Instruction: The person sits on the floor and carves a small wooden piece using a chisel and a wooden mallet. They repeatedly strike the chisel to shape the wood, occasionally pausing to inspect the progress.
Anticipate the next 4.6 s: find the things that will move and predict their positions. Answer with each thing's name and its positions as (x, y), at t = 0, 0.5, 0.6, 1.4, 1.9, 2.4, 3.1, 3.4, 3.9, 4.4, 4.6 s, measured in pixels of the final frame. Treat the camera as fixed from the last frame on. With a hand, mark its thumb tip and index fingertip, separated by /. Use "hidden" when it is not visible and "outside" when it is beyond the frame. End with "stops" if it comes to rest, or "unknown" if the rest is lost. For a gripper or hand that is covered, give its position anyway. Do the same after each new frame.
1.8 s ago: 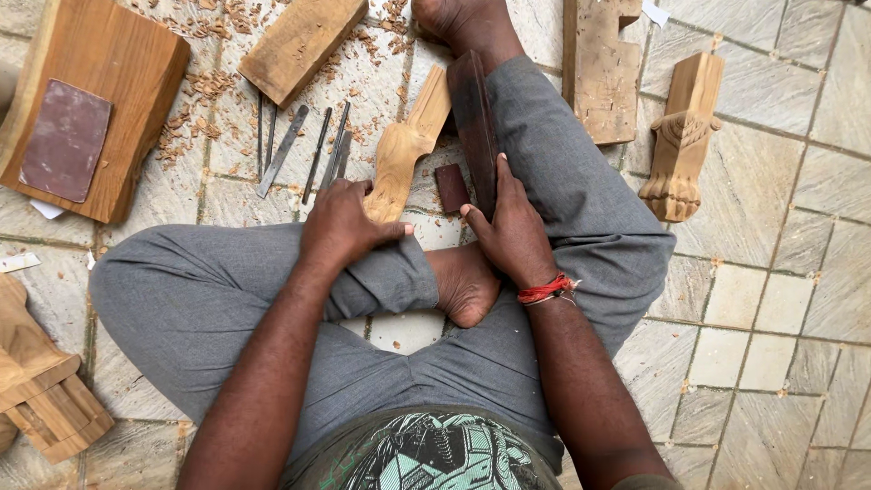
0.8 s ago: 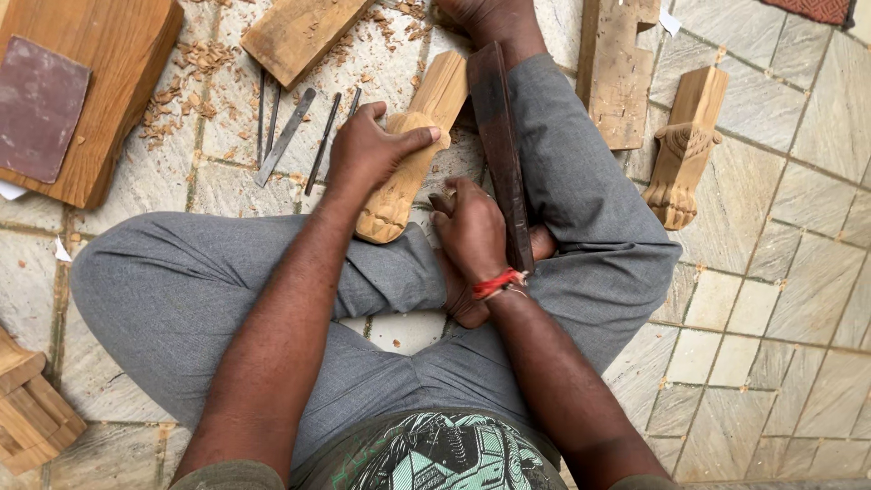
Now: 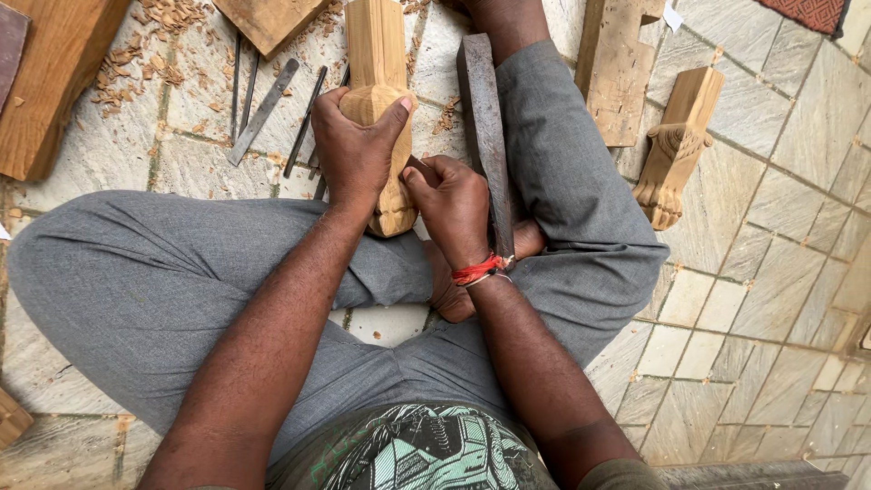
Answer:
carved wooden paw leg: (380, 116) (376, 118) (378, 122) (377, 128) (375, 125) (379, 128) (378, 135) (372, 125) (373, 124) (376, 129) (381, 135)
small folded maroon sandpaper: (419, 169) (411, 171) (411, 170) (407, 186) (401, 174) (413, 171) (405, 224) (399, 204) (401, 227) (412, 218) (403, 253)
right hand: (406, 166)/(417, 160) (401, 182)/(414, 181) (407, 180)/(413, 187) (404, 199)/(412, 203) (393, 186)/(405, 190) (404, 180)/(410, 185) (397, 238)/(411, 240) (396, 203)/(414, 219) (398, 229)/(403, 235) (408, 222)/(407, 225) (396, 249)/(401, 247)

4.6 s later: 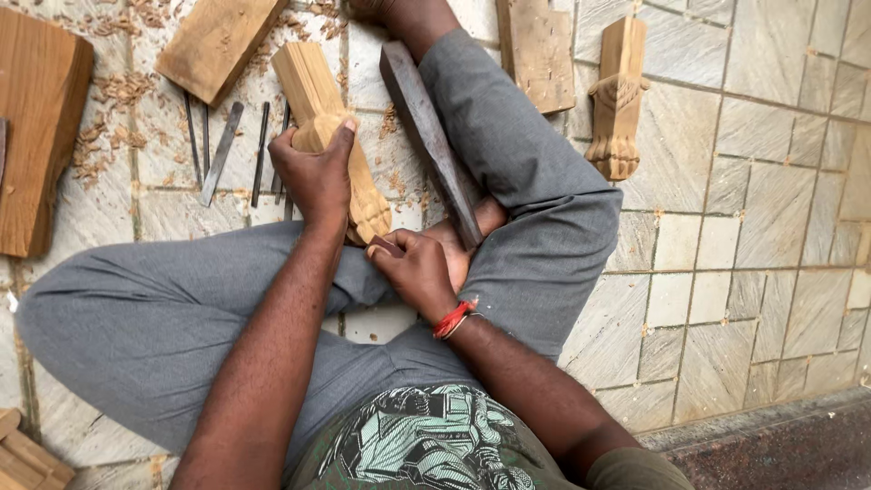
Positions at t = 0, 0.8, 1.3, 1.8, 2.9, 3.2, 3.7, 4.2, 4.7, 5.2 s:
carved wooden paw leg: (331, 139) (329, 135) (321, 118) (335, 115) (330, 99) (332, 98) (329, 91) (331, 89) (334, 96) (343, 89)
small folded maroon sandpaper: (384, 246) (388, 225) (440, 192) (417, 194) (384, 164) (387, 170) (386, 167) (385, 152) (396, 191) (405, 183)
left hand: (346, 116)/(289, 121) (343, 116)/(288, 122) (311, 112)/(309, 108) (334, 102)/(300, 105) (347, 101)/(332, 56) (344, 97)/(333, 53) (348, 95)/(336, 51) stops
right hand: (368, 242)/(374, 240) (380, 223)/(396, 229) (439, 184)/(435, 179) (416, 186)/(418, 178) (385, 173)/(393, 170) (383, 171)/(397, 167) (382, 167)/(395, 165) (389, 155)/(400, 153) (394, 172)/(398, 180) (403, 173)/(403, 176)

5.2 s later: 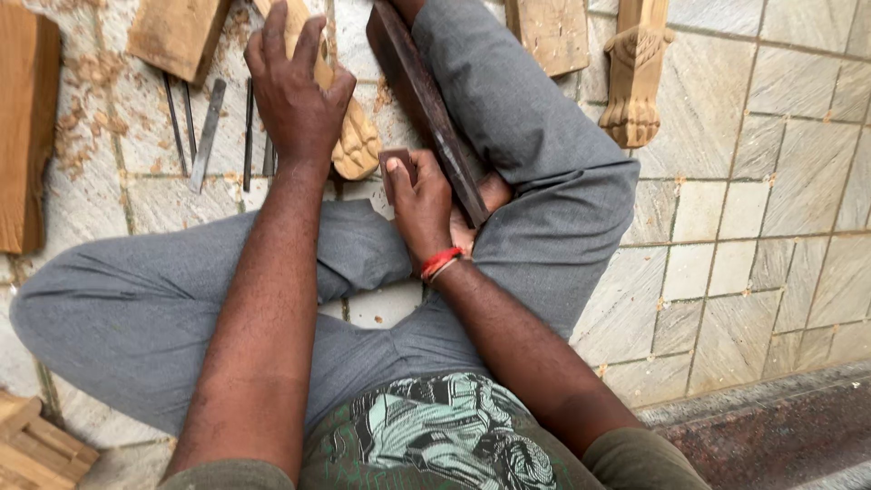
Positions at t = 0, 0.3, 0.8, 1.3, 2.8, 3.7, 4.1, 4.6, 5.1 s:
carved wooden paw leg: (324, 75) (314, 81) (320, 82) (318, 73) (307, 76) (312, 81) (300, 87) (317, 97) (314, 82)
small folded maroon sandpaper: (395, 171) (393, 177) (383, 144) (392, 131) (355, 122) (369, 94) (338, 141) (357, 169) (373, 161)
left hand: (333, 80)/(313, 32) (333, 77)/(316, 29) (330, 78)/(312, 27) (336, 78)/(313, 32) (328, 57)/(315, 34) stops
right hand: (391, 161)/(392, 164) (388, 155)/(395, 155) (385, 151)/(388, 142) (392, 142)/(396, 136) (357, 115)/(369, 119) (371, 116)/(385, 93) (355, 164)/(341, 133) (360, 167)/(345, 135) (378, 169)/(376, 156)

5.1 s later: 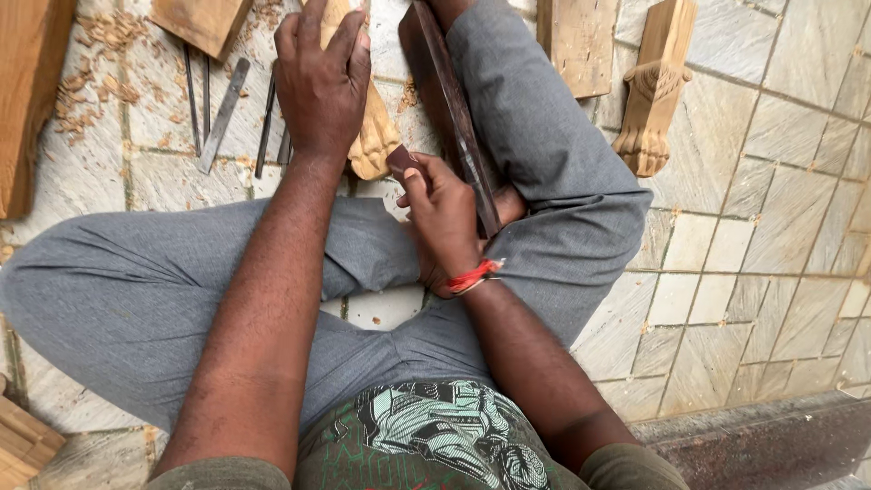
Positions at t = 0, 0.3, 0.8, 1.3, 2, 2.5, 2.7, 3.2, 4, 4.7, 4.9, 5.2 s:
carved wooden paw leg: (351, 75) (350, 79) (349, 78) (351, 77) (341, 59) (340, 62) (343, 66) (351, 54) (344, 64) (341, 61) (343, 68) (345, 69)
small folded maroon sandpaper: (403, 163) (403, 160) (391, 153) (395, 160) (391, 138) (394, 153) (407, 178) (397, 148) (380, 157) (386, 155) (379, 154) (384, 163)
left hand: (368, 50)/(358, 27) (366, 49)/(355, 27) (368, 48)/(356, 24) (365, 44)/(356, 20) (365, 40)/(352, 12) (361, 37)/(353, 13) (362, 38)/(354, 12) (363, 39)/(357, 10) (360, 41)/(351, 12) stops
right hand: (407, 172)/(405, 158) (392, 168)/(400, 167) (389, 161)/(400, 161) (391, 162)/(402, 174) (391, 157)/(405, 164) (389, 157)/(410, 164) (396, 174)/(413, 184) (392, 160)/(405, 174) (376, 166)/(394, 175) (373, 163)/(397, 152) (368, 160)/(399, 151) (367, 167)/(396, 164)

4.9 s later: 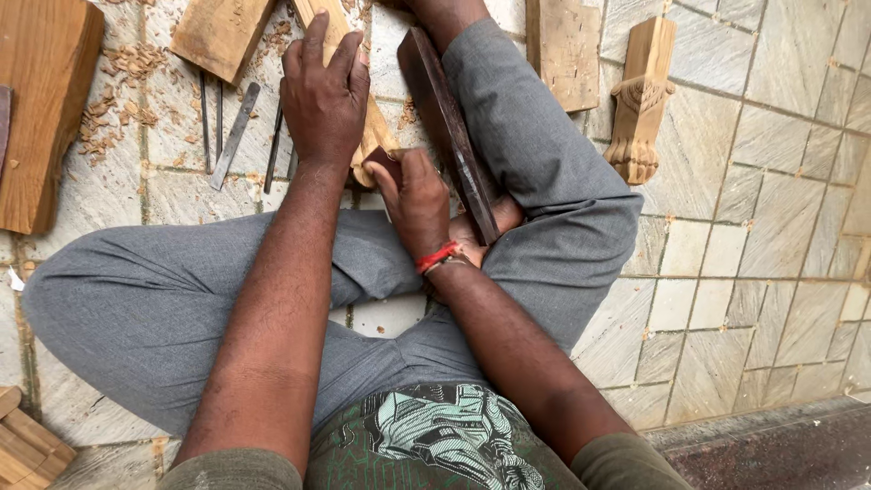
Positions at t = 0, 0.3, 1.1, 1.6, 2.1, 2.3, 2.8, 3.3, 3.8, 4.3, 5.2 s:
carved wooden paw leg: (348, 84) (350, 85) (355, 86) (365, 85) (358, 106) stops
small folded maroon sandpaper: (382, 165) (387, 173) (392, 185) (409, 180) (421, 195) stops
long dark wooden mallet: (448, 133) (448, 133) (448, 133) (448, 133) (417, 109) (425, 125) (529, 191) (621, 246) (587, 228) (607, 211) (350, 185)
thin dark steel chisel: (274, 142) (274, 142) (274, 142) (274, 142) (274, 142) (274, 142) (274, 142) (274, 142) (274, 142) (274, 142) (270, 170)
left hand: (361, 56)/(352, 33) (360, 58)/(352, 35) (360, 53)/(354, 32) (374, 84)/(364, 48) (274, 154)/(268, 156) (291, 172)/(263, 168) (273, 148)/(259, 153) (246, 118)/(238, 105) (279, 165)/(250, 171) (274, 146)/(266, 142) (298, 175)/(281, 166)
right hand: (373, 168)/(401, 159) (372, 174)/(399, 170) (376, 176)/(400, 180) (399, 188)/(415, 183) (432, 186)/(460, 132) (433, 189)/(464, 138) (503, 286)/(527, 233) (527, 332)/(544, 287) (515, 318)/(524, 276) (524, 305)/(532, 260) (405, 230)/(397, 153)

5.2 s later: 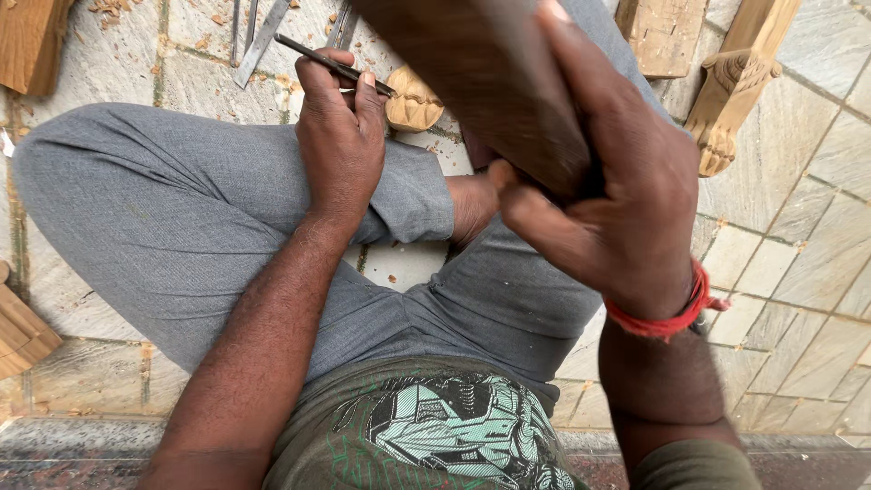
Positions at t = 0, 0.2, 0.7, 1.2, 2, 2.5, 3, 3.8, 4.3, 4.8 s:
long dark wooden mallet: (483, 82) (340, 60) (345, 39) (401, 35) (438, 42) (475, 49) (578, 54) (619, 95) (626, 111) (614, 106)
thin dark steel chisel: (336, 65) (354, 103) (363, 78) (368, 61) (392, 68) (403, 63) (409, 57) (429, 66) (432, 65) (444, 58)
left hand: (368, 80)/(351, 63) (367, 89)/(330, 54) (377, 88)/(343, 50) (387, 74)/(362, 55) (394, 82)/(377, 44) (409, 72)/(391, 50) (413, 75)/(400, 50) (424, 79)/(423, 52) (430, 77)/(421, 53) (427, 67)/(443, 48)
right hand: (513, 166)/(560, 50) (482, 140)/(457, 29) (404, 110)/outside (433, 92)/outside (476, 121)/(487, 3) (507, 116)/(531, 18) (540, 78)/(562, 45) (570, 63)/(577, 53) (592, 123)/(649, 28) (578, 113)/(600, 49)

